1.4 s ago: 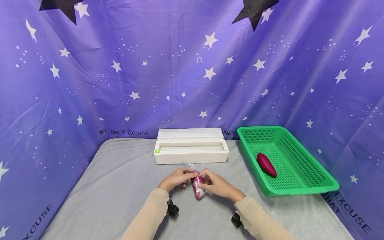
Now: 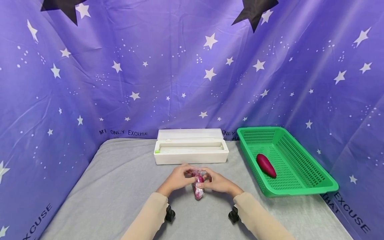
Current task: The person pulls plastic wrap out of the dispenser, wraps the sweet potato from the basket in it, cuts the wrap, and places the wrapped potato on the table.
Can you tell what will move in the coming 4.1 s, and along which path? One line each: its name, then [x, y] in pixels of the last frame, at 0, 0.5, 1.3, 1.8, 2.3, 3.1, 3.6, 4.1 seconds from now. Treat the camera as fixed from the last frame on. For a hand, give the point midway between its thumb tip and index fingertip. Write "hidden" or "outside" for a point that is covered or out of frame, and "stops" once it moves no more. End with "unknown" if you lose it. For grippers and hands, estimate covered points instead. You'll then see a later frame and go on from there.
left hand: [200, 175] [199, 179] [198, 184] [198, 185] [200, 188] [200, 185] [199, 183] [196, 186]
right hand: [200, 179] [200, 180] [201, 184] [201, 186] [204, 179] [206, 177] [208, 184] [207, 183]

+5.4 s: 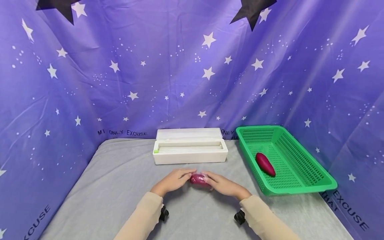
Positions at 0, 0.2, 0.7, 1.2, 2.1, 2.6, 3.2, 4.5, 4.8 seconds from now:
plastic-wrapped purple sweet potato: [200, 179] [200, 178] [202, 177] [199, 178] [176, 173] [160, 172] [142, 166] [137, 166] [136, 168]
left hand: [197, 174] [199, 176] [200, 179] [199, 180] [172, 173] [154, 173] [132, 166] [127, 170] [127, 170]
right hand: [205, 176] [208, 172] [205, 179] [202, 180] [187, 176] [169, 175] [151, 171] [146, 174] [150, 173]

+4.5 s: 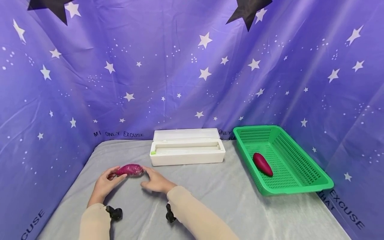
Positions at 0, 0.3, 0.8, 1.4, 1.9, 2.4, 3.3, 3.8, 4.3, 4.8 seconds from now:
plastic-wrapped purple sweet potato: [130, 170] [131, 171] [123, 176] stops
left hand: [124, 172] [124, 171] [125, 164] [151, 153] [162, 151] [167, 151] [167, 152] [167, 147] [167, 144] [167, 143]
right hand: [143, 176] [147, 175] [159, 168] [184, 157] [208, 148] [219, 148] [219, 149] [221, 145] [222, 142] [223, 139]

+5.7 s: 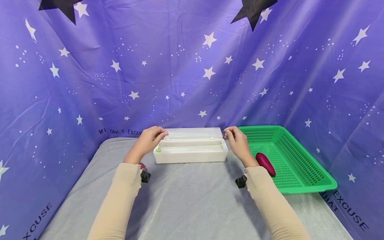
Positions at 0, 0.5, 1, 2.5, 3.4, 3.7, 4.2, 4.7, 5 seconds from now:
clear plastic wrap sheet: [196, 137] [196, 135] [197, 132] [199, 129] [201, 139] [200, 146] [198, 157] [198, 167] [198, 172]
left hand: [169, 135] [168, 129] [167, 125] [164, 119] [171, 132] [171, 138] [173, 150] [173, 168] [173, 174]
right hand: [229, 131] [232, 126] [235, 121] [243, 116] [240, 128] [237, 133] [233, 144] [233, 159] [234, 166]

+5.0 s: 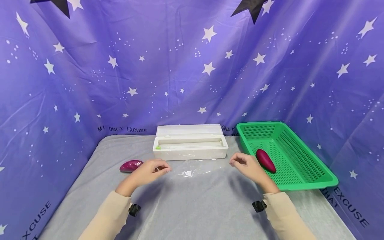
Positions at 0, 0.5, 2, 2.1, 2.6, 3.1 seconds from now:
clear plastic wrap sheet: [197, 170] [198, 181] [195, 186] stops
left hand: [172, 172] [174, 191] [169, 198] [169, 194] [171, 179] [183, 175]
right hand: [234, 164] [232, 183] [229, 197] [229, 193] [233, 176] [247, 155]

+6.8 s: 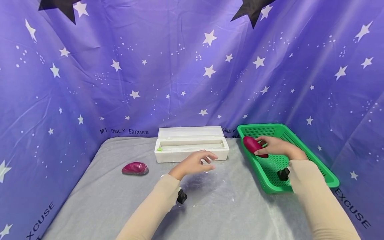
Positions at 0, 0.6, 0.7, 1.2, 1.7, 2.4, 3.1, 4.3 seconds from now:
bare purple sweet potato: [255, 147] [237, 152] [234, 155] [221, 160] [213, 160] [205, 166] [198, 182] [197, 193]
left hand: [219, 164] [220, 158] [221, 157] [221, 159] [211, 159] [201, 165] [193, 183] [191, 193]
right hand: [258, 148] [242, 154] [238, 156] [226, 163] [223, 164] [219, 169] [211, 184] [211, 194]

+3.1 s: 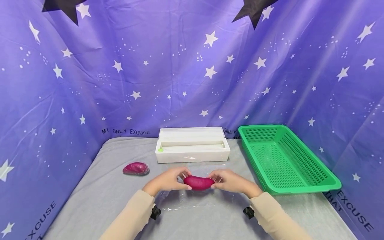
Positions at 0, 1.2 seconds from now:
bare purple sweet potato: [199, 183] [198, 194]
left hand: [194, 184] [191, 194]
right hand: [212, 185] [211, 195]

